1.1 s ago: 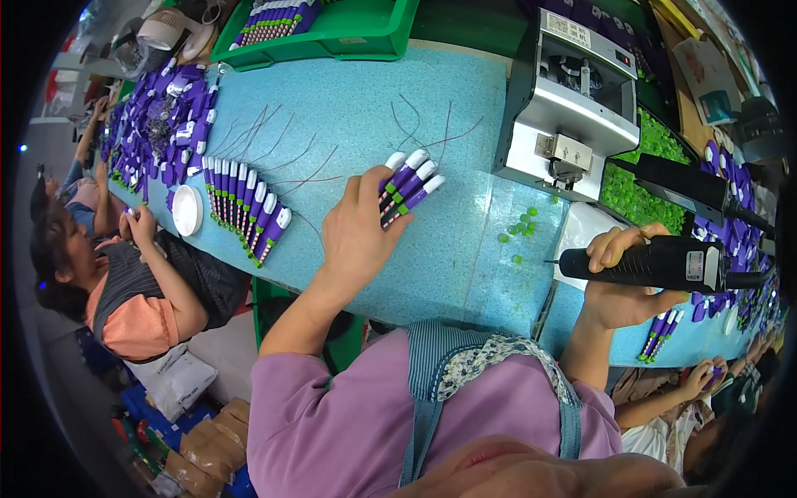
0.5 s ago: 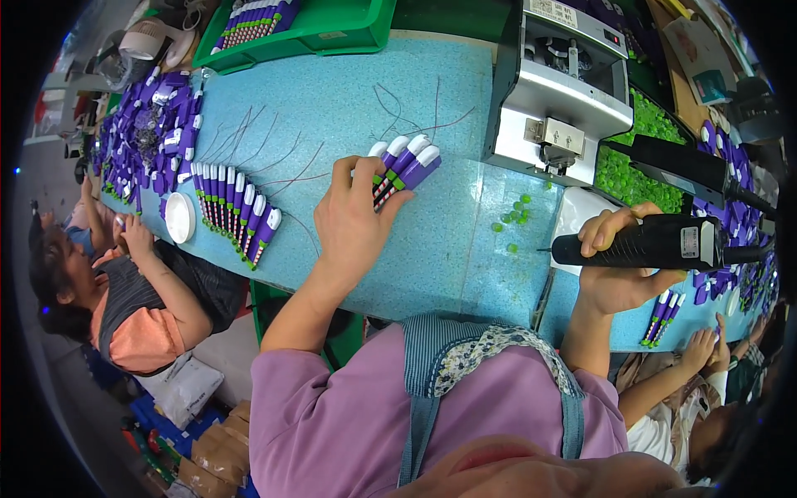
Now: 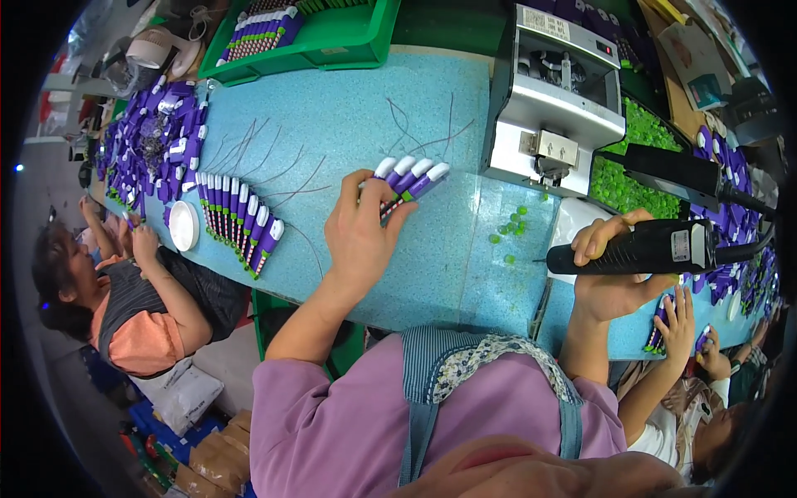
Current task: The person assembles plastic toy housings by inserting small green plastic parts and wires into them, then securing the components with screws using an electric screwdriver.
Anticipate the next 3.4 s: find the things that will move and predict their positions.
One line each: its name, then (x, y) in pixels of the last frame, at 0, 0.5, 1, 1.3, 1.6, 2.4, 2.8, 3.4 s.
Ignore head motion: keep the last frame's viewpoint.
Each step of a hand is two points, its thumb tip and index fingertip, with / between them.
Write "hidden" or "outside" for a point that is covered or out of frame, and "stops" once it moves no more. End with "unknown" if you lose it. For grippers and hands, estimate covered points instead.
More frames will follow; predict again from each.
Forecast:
bunch of purple, white and green toy housings: (403, 188) (407, 219) (475, 251) (485, 261) (483, 259) (482, 258) (442, 228) (429, 215)
black electric screwdriver: (635, 249) (656, 244) (668, 194) (653, 233) (644, 237) (650, 227) (641, 215) (610, 226)
left hand: (403, 210)/(384, 193) (416, 243)/(387, 218) (491, 268)/(487, 235) (501, 275)/(493, 239) (499, 275)/(493, 235) (500, 270)/(492, 234) (456, 247)/(447, 205) (434, 232)/(444, 196)
right hand: (682, 288)/(629, 206) (706, 294)/(662, 185) (727, 266)/(649, 133) (715, 316)/(641, 168) (712, 321)/(641, 168) (723, 302)/(647, 142) (691, 268)/(616, 166) (615, 269)/(589, 185)

